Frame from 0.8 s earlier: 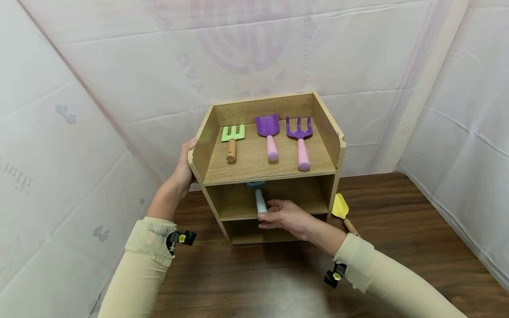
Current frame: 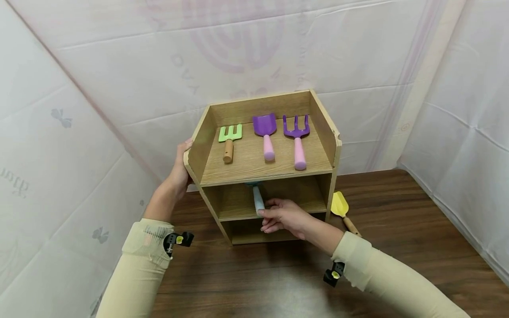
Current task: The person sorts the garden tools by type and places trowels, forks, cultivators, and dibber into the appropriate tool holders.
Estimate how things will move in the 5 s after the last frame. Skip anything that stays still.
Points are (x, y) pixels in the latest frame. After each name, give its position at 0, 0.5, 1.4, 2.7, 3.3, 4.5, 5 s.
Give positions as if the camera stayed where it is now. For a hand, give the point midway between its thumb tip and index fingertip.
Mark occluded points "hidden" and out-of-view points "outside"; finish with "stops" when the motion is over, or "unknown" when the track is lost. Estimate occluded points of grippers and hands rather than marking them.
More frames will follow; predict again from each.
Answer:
right hand: (254, 210) (254, 211) (250, 214) (249, 215) (295, 214) (352, 214) (345, 227)

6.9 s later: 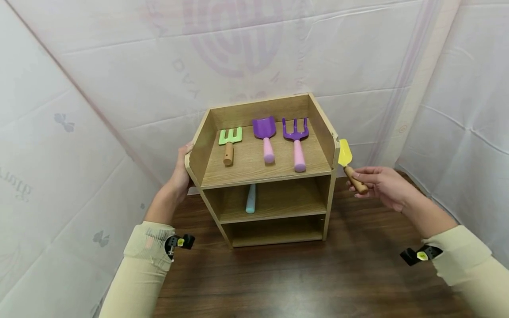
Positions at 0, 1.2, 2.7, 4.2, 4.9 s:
yellow trowel with wooden handle: (347, 166) (338, 141) (296, 208) (294, 207) (290, 204)
right hand: (346, 176) (342, 158) (297, 215) (293, 222) (287, 221)

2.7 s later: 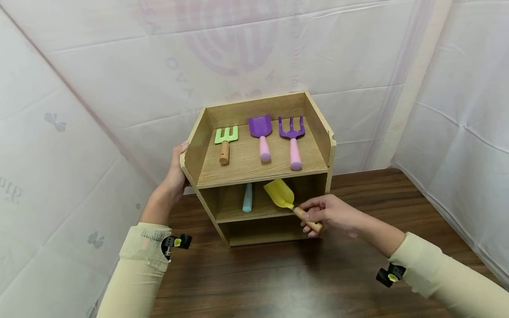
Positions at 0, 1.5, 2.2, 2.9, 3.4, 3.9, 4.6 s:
yellow trowel with wooden handle: (292, 207) (291, 205) (287, 203) (283, 195) (281, 190) stops
right hand: (294, 214) (290, 220) (284, 220) (280, 221) (275, 218) (276, 215) (289, 231)

